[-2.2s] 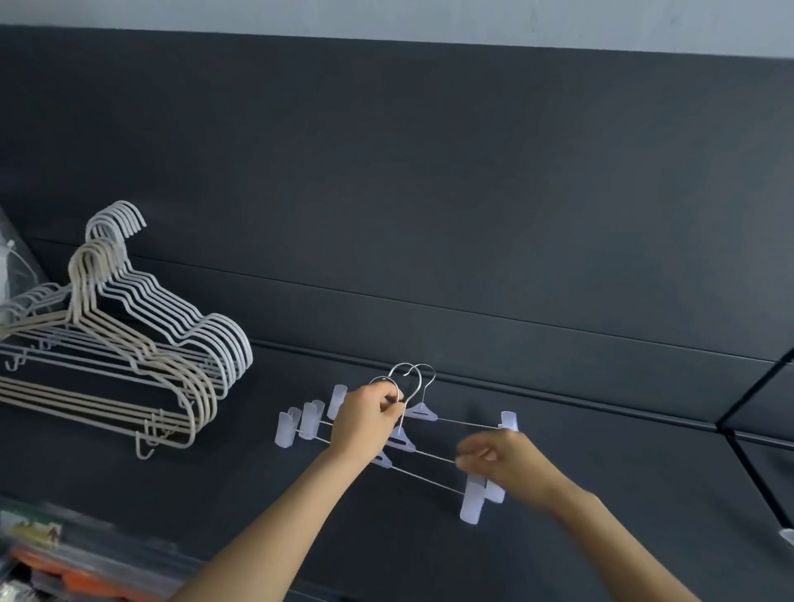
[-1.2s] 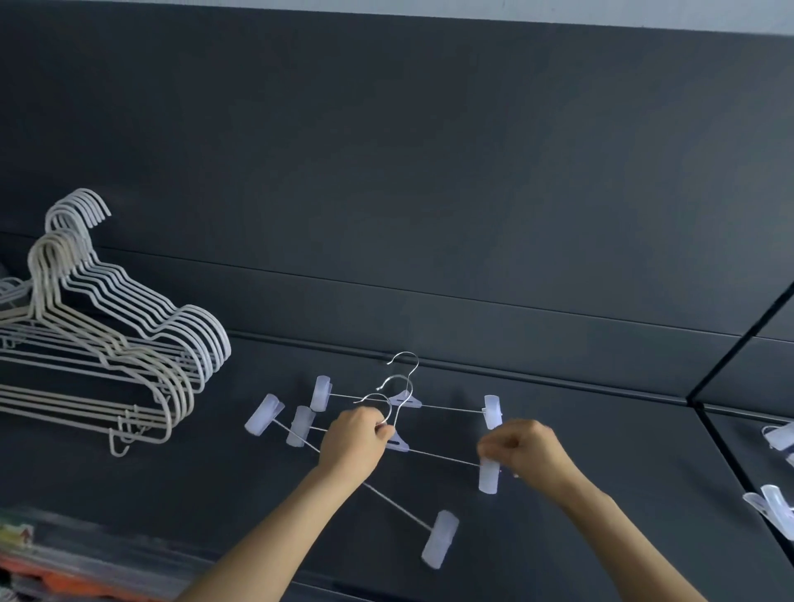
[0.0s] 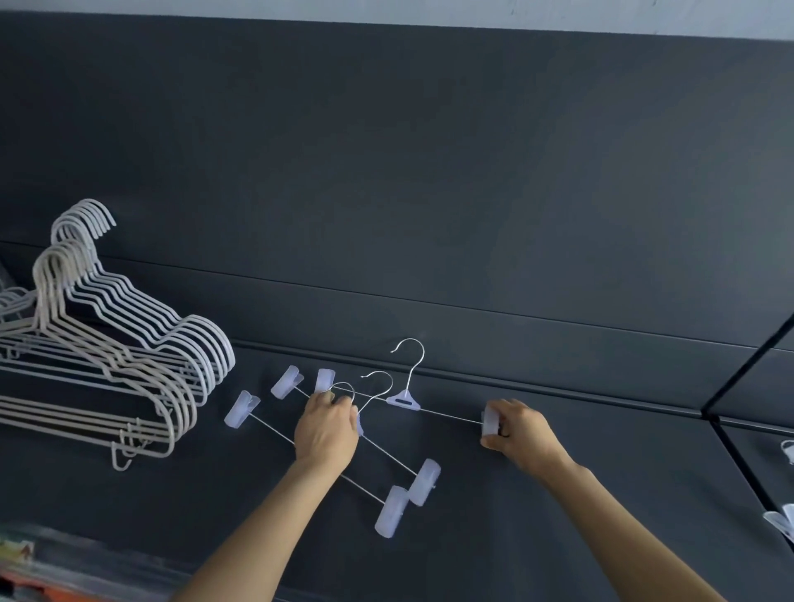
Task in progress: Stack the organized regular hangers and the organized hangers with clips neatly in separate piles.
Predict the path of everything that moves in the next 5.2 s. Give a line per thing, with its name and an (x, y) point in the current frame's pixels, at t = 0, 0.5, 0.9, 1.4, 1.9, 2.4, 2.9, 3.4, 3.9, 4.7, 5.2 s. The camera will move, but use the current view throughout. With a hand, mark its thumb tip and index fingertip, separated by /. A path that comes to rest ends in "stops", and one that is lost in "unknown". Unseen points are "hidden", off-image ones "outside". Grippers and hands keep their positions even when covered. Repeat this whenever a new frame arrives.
wire hanger with translucent clips: (351, 426) (370, 418) (394, 429) (387, 444) stops
wire hanger with translucent clips: (315, 456) (332, 468) (342, 474) (365, 475) (401, 488) (385, 487) stops
left hand: (347, 402)/(343, 419) (366, 390)/(357, 398) (378, 396)/(371, 406) (398, 397)/(400, 421) (406, 460)/(393, 474) (382, 480)/(382, 471) (449, 477)/(449, 454) (716, 551)/(689, 506) outside outside outside
right hand: (487, 440)/(494, 434) (457, 414)/(457, 405) (475, 447)/(484, 431) (450, 450)/(455, 452) (481, 506)/(474, 519) (464, 532)/(454, 513) (546, 539)/(547, 507) outside outside outside outside

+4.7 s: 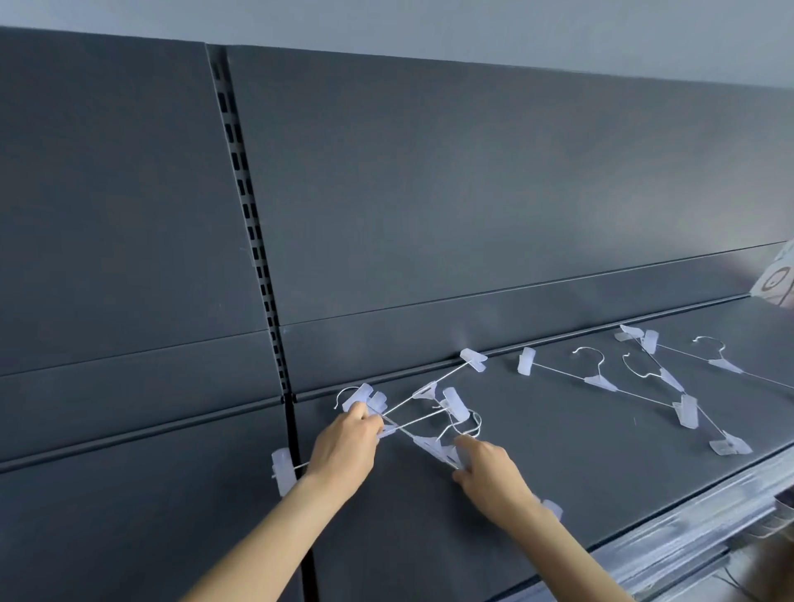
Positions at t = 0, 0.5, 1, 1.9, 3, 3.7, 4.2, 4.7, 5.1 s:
wire hanger with translucent clips: (378, 433) (395, 445) (379, 458) (366, 423) (139, 573) outside outside outside outside
wire hanger with translucent clips: (449, 456) (467, 445) (457, 440) (467, 454) (370, 446) outside outside outside outside
left hand: (370, 424)/(373, 424) (387, 458)/(390, 459) (369, 441)/(360, 435) (363, 424)/(354, 442) (126, 568)/(131, 580) outside outside outside outside
right hand: (465, 470)/(461, 464) (484, 451)/(468, 434) (447, 435)/(456, 416) (480, 447)/(489, 461) (381, 458)/(386, 466) outside outside outside outside

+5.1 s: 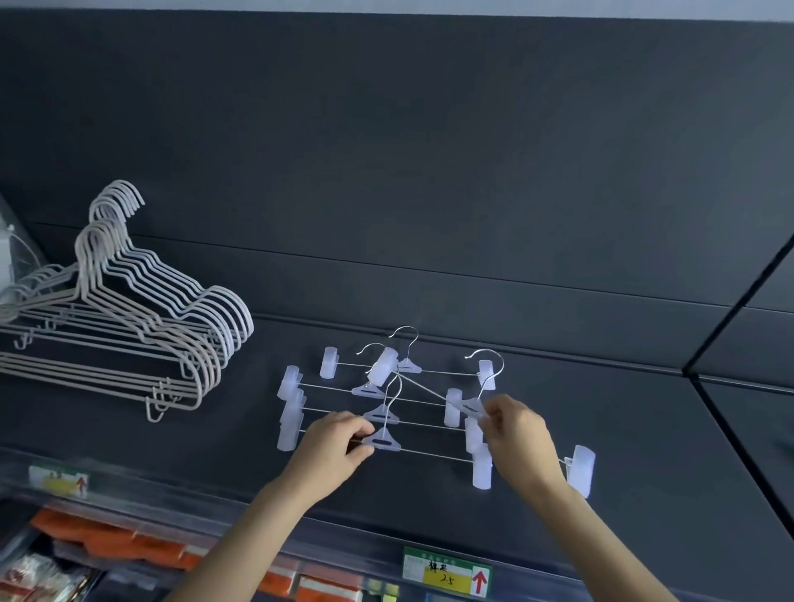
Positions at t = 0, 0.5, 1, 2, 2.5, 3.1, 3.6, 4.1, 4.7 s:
wire hanger with translucent clips: (381, 441) (377, 443) (377, 443) (377, 443) (367, 452) (364, 440) stops
wire hanger with translucent clips: (474, 407) (402, 465) (399, 475) (399, 475) (382, 480) (380, 472) stops
left hand: (371, 439)/(374, 431) (292, 413)/(305, 406) (287, 375)/(280, 355) (290, 374)/(285, 364) (287, 437)/(284, 442) (287, 434)/(281, 425) (290, 431)/(283, 417) (322, 425)/(307, 388) (679, 490)/(652, 444)
right hand: (491, 415)/(486, 424) (412, 465)/(412, 460) (486, 374)/(491, 357) (490, 394)/(495, 383) (473, 483)/(475, 494) (473, 457)/(481, 434) (478, 431)/(484, 423) (510, 453)/(525, 421) outside

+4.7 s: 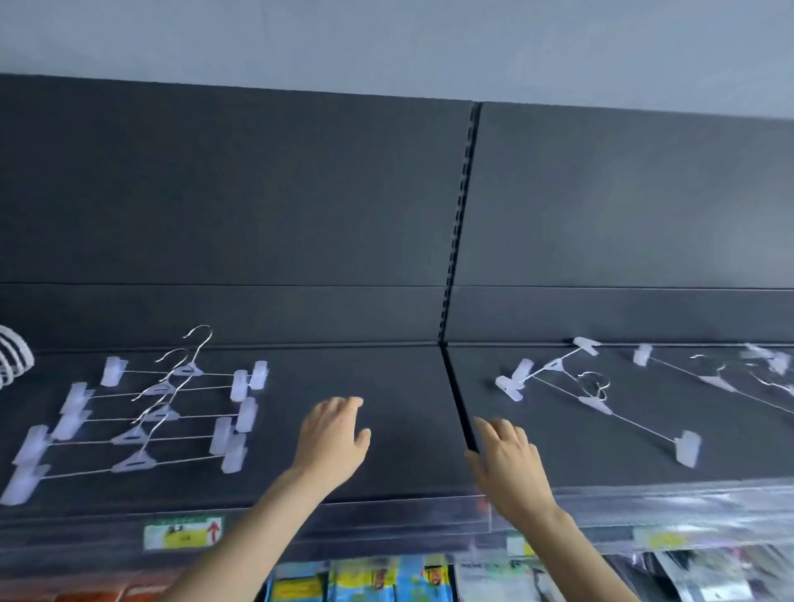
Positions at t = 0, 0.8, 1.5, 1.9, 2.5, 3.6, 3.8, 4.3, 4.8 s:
wire hanger with translucent clips: (555, 365) (555, 365) (564, 355) (544, 355) (388, 379) (380, 355) (396, 373) (396, 380) (377, 389)
wire hanger with translucent clips: (595, 403) (595, 403) (620, 400) (650, 405) (540, 382) (394, 359) (394, 359) (395, 363) (383, 367)
left hand: (367, 417)/(360, 389) (531, 372)/(532, 370) (562, 355)/(568, 364) (549, 348)/(557, 353) (380, 377)/(390, 383) (378, 341)/(373, 354) (395, 354)/(388, 370) (347, 380)/(332, 374) (322, 375)/(322, 361)
right hand: (469, 442)/(475, 410) (632, 413)/(635, 414) (618, 392)/(627, 393) (648, 397)/(657, 392) (535, 379)/(554, 380) (414, 371)/(424, 376) (446, 395)/(444, 393) (430, 380)/(423, 365) (430, 380)/(429, 364)

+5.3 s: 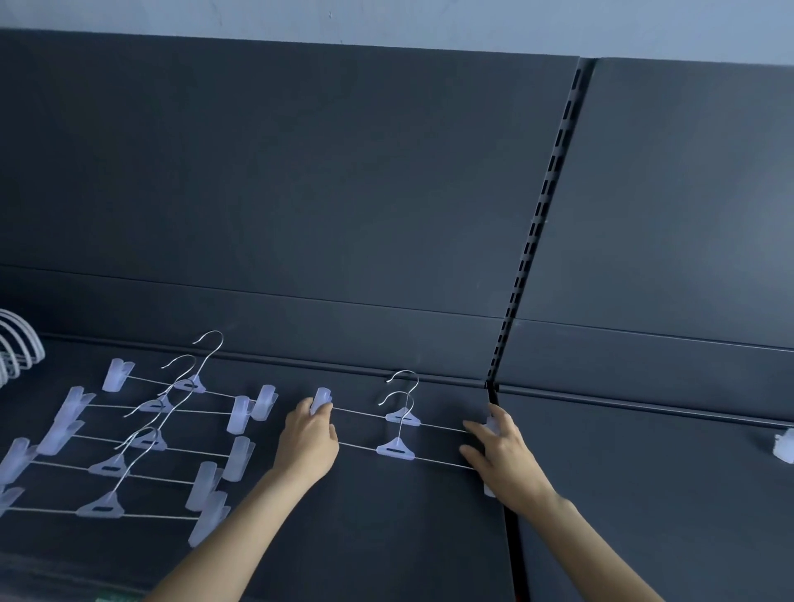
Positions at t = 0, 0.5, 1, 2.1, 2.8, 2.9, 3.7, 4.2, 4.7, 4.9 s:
wire hanger with translucent clips: outside outside outside outside outside outside outside outside (700, 597) (629, 574)
wire hanger with translucent clips: outside outside outside outside outside outside outside outside (679, 568) (614, 548)
left hand: (325, 420)/(326, 396) (431, 434)/(433, 411) (691, 524)/(675, 485) outside outside outside outside (785, 567)/outside outside (429, 583)/outside
right hand: (463, 441)/(464, 413) (552, 490)/(558, 453) outside outside outside outside outside outside (664, 575)/(684, 587) (598, 544)/(644, 570)

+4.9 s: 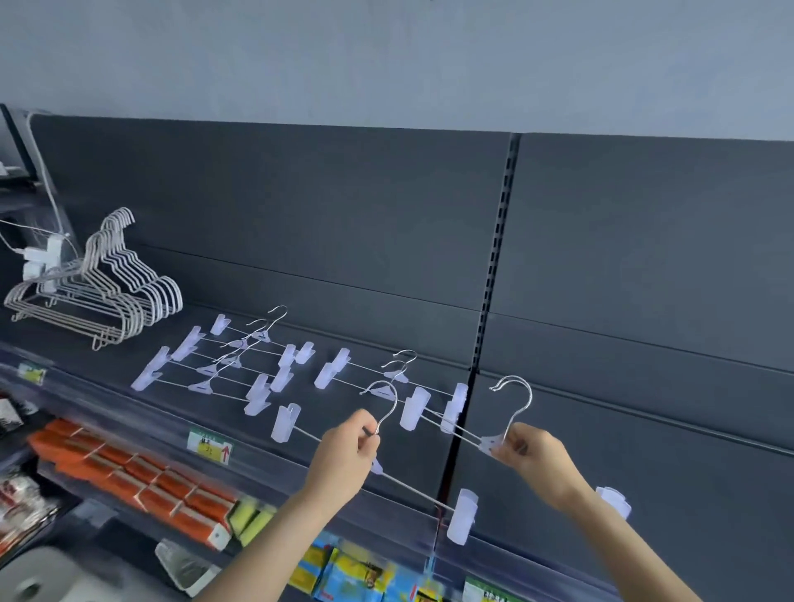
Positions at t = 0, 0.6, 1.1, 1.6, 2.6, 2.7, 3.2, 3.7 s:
wire hanger with translucent clips: (368, 463) (312, 402) (272, 379) (274, 382) (326, 412) (326, 425) (344, 435) (339, 438)
wire hanger with translucent clips: (495, 448) (388, 408) (359, 397) (348, 417) (333, 408) stops
wire hanger with translucent clips: (498, 442) (395, 408) (365, 397) (356, 398) stops
left hand: (371, 435)/(376, 440) (322, 389)/(326, 393) (300, 373)/(297, 376) (305, 374)/(301, 377) (349, 397)/(345, 403) (350, 405)/(352, 410) (304, 471)/(314, 453) (308, 457)/(306, 451)
right hand: (491, 444)/(514, 458) (392, 411)/(406, 415) (380, 401)/(382, 408) (367, 420)/(365, 430) (390, 443)/(381, 448) (398, 460)/(388, 466) (412, 478)/(403, 474) (407, 482)/(402, 474)

